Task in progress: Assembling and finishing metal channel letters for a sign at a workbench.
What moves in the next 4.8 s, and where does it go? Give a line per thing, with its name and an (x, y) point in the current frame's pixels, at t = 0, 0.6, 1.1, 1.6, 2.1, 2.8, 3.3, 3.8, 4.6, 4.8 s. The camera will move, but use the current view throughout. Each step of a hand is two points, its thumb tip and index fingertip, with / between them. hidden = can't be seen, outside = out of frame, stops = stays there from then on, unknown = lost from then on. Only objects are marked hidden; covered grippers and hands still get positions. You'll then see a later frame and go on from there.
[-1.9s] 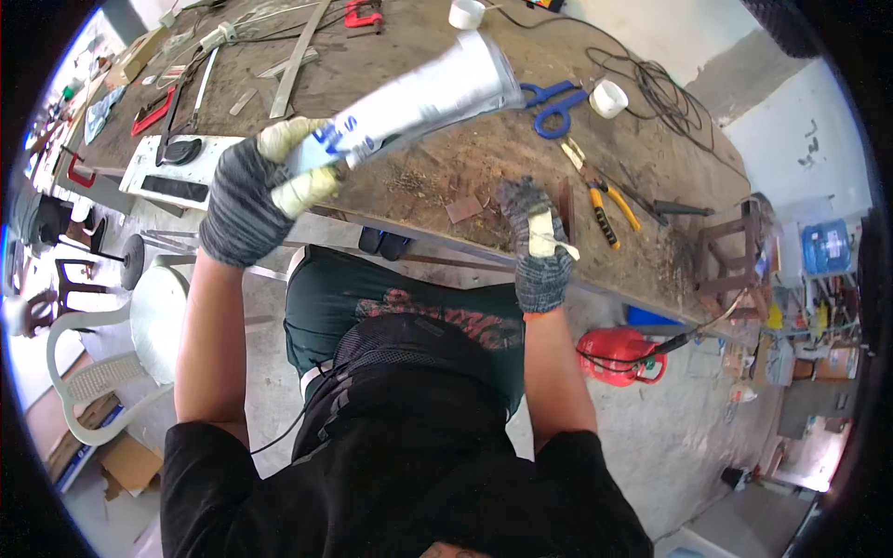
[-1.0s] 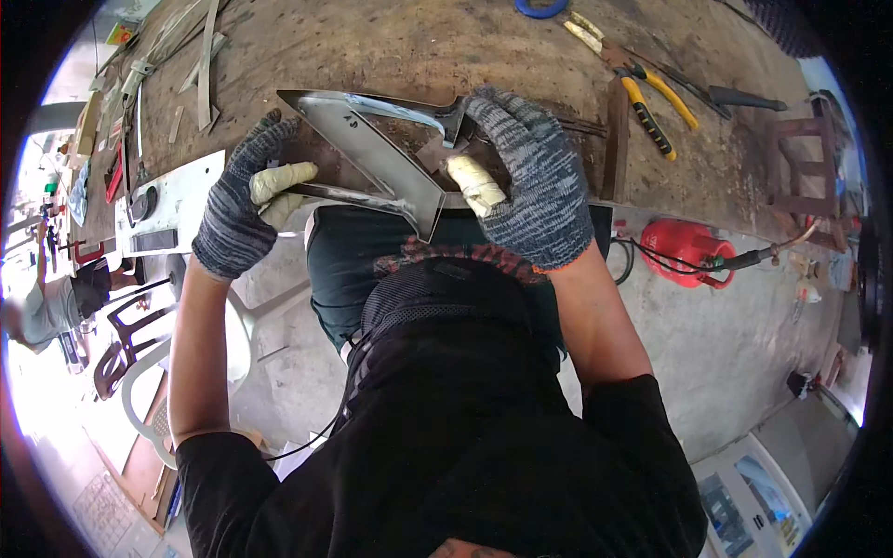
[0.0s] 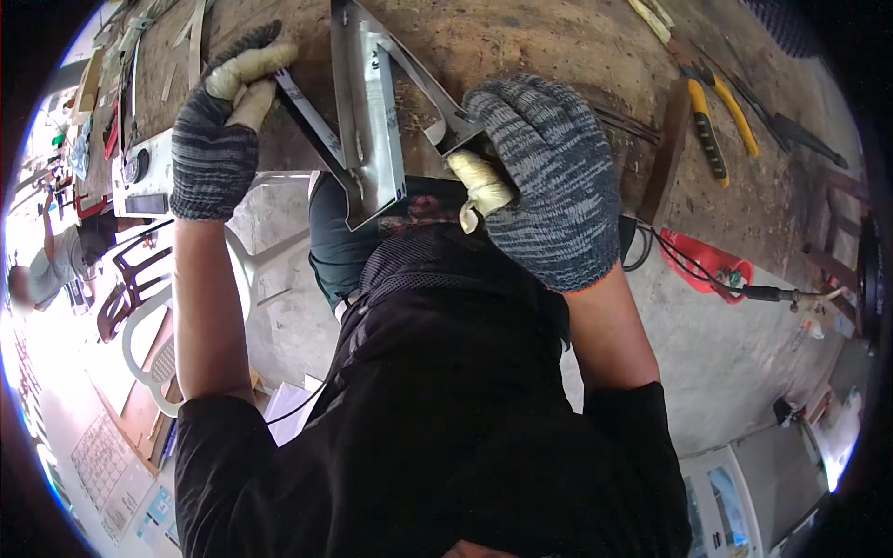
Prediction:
metal channel letter N: (368, 119) (374, 168) (371, 158) (381, 154) (376, 166) stops
thin flux brush stick: hidden hidden hidden hidden hidden hidden outside (574, 109) (525, 149) (518, 120)
left hand: (269, 85)/(291, 54) (420, 90)/(427, 57) (434, 70)/(402, 3) (422, 75)/(413, 15) (439, 85)/(418, 22) (453, 92)/(433, 31) (449, 78)/(424, 23) (438, 72)/(415, 12) (423, 69)/(412, 16) (424, 66)/(416, 12)
right hand: (460, 174)/(473, 103) (472, 170)/(480, 103) (534, 161)/(551, 96) (587, 155)/(591, 89) outside unknown

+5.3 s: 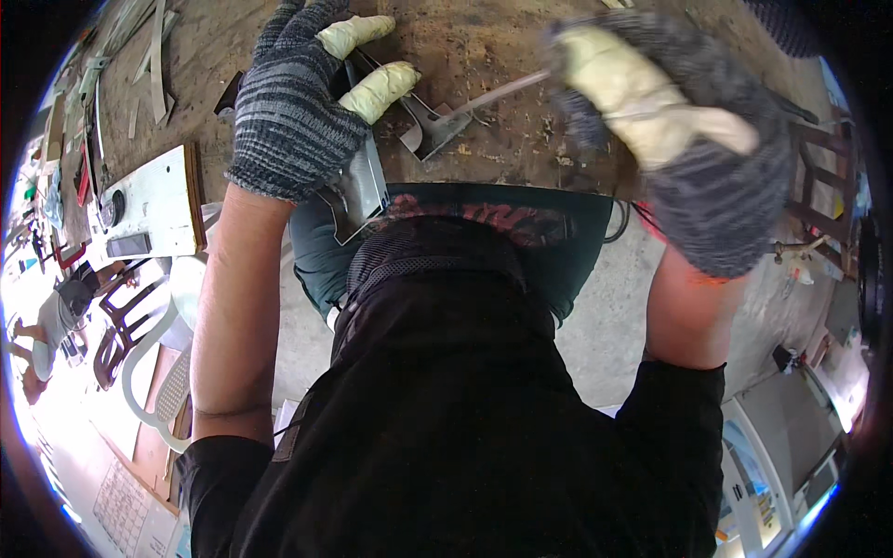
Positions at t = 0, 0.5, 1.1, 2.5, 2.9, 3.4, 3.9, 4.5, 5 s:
metal channel letter N: (363, 170) (363, 170) (363, 170) (363, 170) (363, 170) (363, 170) (363, 170) (360, 144) (350, 142)
thin flux brush stick: (500, 92) hidden hidden (495, 71) hidden hidden hidden hidden hidden
left hand: (397, 76)/(380, 22) (413, 89)/(384, 33) (418, 89)/(390, 30) (403, 74)/(381, 20) (412, 87)/(381, 31) (414, 92)/(390, 35) (385, 77)/(368, 28) (366, 35)/(362, 13) (338, 10)/(353, 8)

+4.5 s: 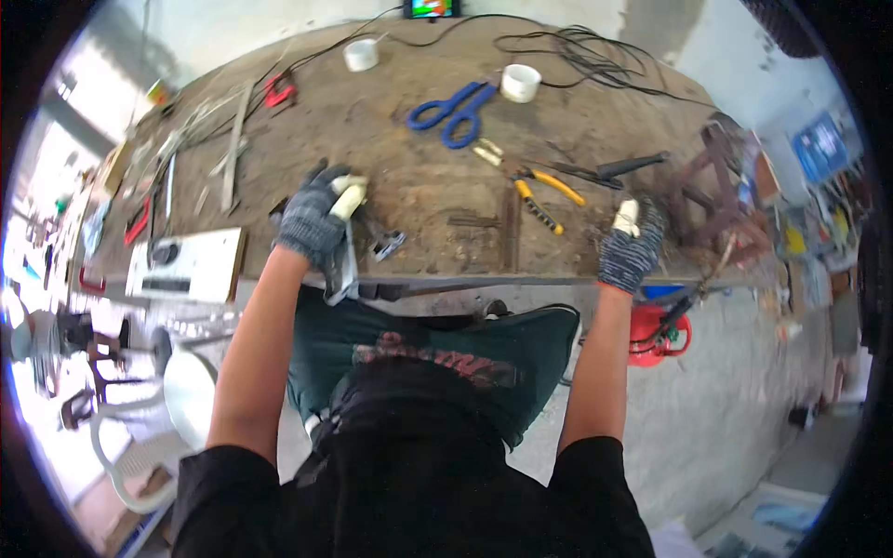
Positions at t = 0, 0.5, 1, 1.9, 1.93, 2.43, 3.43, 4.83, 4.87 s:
left hand: (357, 194)/(356, 180) (344, 175)/(352, 176) (256, 164)/(316, 153) (293, 220)/(282, 196) (295, 220)/(284, 196) (309, 217)/(298, 201) (303, 218)/(294, 204) (296, 220)/(288, 205) (296, 220)/(288, 205)

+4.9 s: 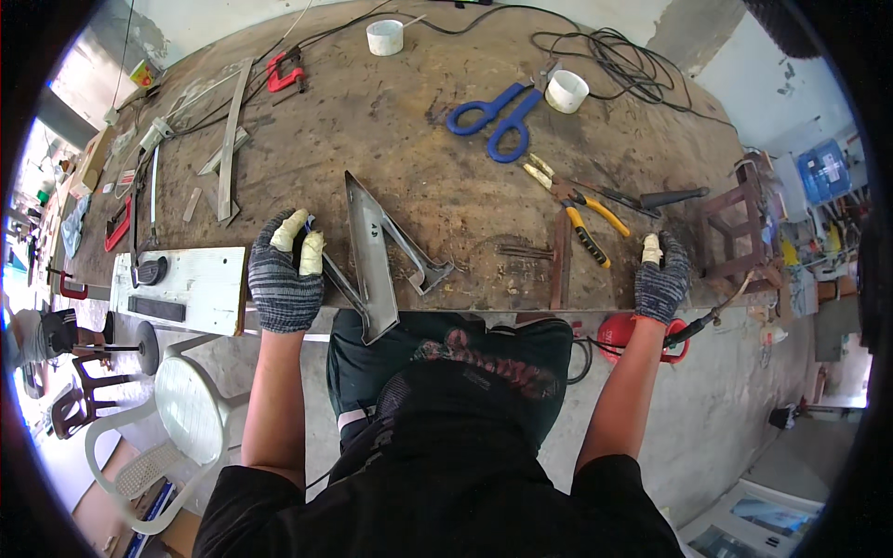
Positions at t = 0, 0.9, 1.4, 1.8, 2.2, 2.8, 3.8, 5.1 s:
left hand: (312, 235)/(301, 216) (302, 232)/(296, 213) (305, 229)/(297, 210) (310, 226)/(302, 211) (309, 225)/(298, 211) (307, 226)/(298, 211) (307, 225)/(299, 210) (283, 193)/(285, 179)

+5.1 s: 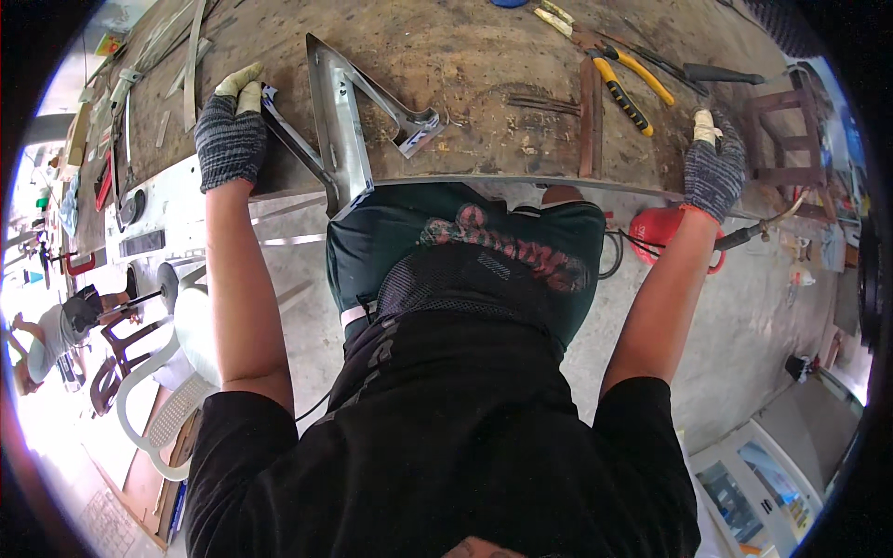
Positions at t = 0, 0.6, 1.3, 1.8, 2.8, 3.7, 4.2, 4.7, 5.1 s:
metal channel letter N: (340, 128) (346, 124) (364, 142) (354, 144) (346, 137) stops
bent soldering iron with black handle: (728, 75) (728, 75) (728, 75) (728, 75) (724, 75) (643, 168) (608, 180) (601, 182) (611, 180)
left hand: (252, 84)/(254, 71) (317, 90)/(305, 57) (350, 100)/(332, 60) (339, 95)/(330, 58) (332, 86)/(325, 59) (333, 84)/(325, 58) (328, 81)/(326, 55) (326, 81)/(325, 54) (336, 83)/(326, 56)
right hand: (700, 111)/(712, 113) (691, 92)/(703, 87) outside (696, 43)/(701, 62) (718, 50)/(718, 64) (616, 300)/(607, 276) (594, 300)/(584, 289) (586, 297)/(575, 285) (590, 304)/(580, 296)

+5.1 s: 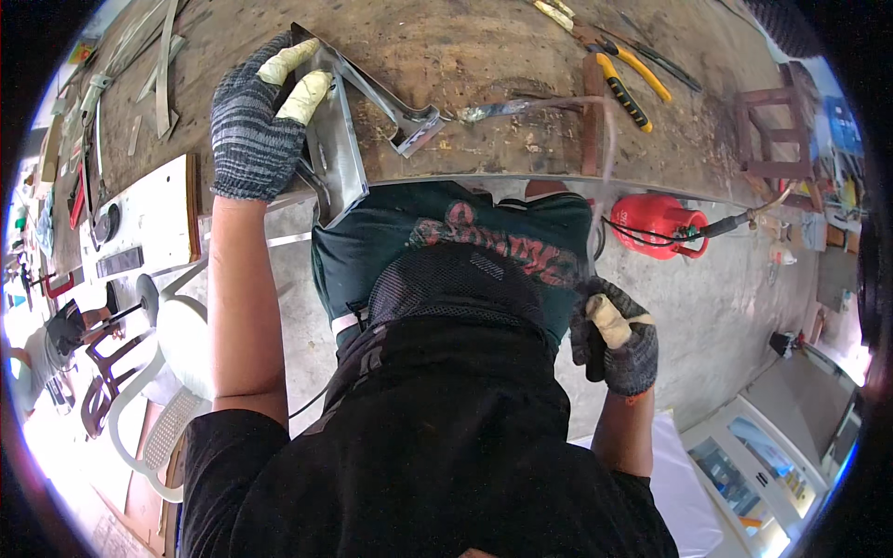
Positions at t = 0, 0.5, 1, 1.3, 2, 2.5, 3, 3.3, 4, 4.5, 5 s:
metal channel letter N: (335, 133) (344, 153) stops
bent soldering iron with black handle: (607, 174) (589, 159) (551, 147) (531, 153) (522, 161) (523, 160) (525, 170) (522, 163) (526, 155) (524, 155) (530, 160)
left hand: (322, 78)/(310, 48) (349, 107)/(357, 58) (361, 113)/(363, 64) (359, 110)/(361, 68) stops
right hand: (592, 299)/(579, 290) (585, 351)/(586, 312) (557, 374)/(571, 303) (531, 378)/(545, 316) (540, 373)/(561, 294) (538, 411)/(560, 308) (522, 415)/(541, 326) (522, 387)/(536, 315) (573, 363)/(570, 285) (561, 358)/(581, 303) (559, 377)/(564, 325)

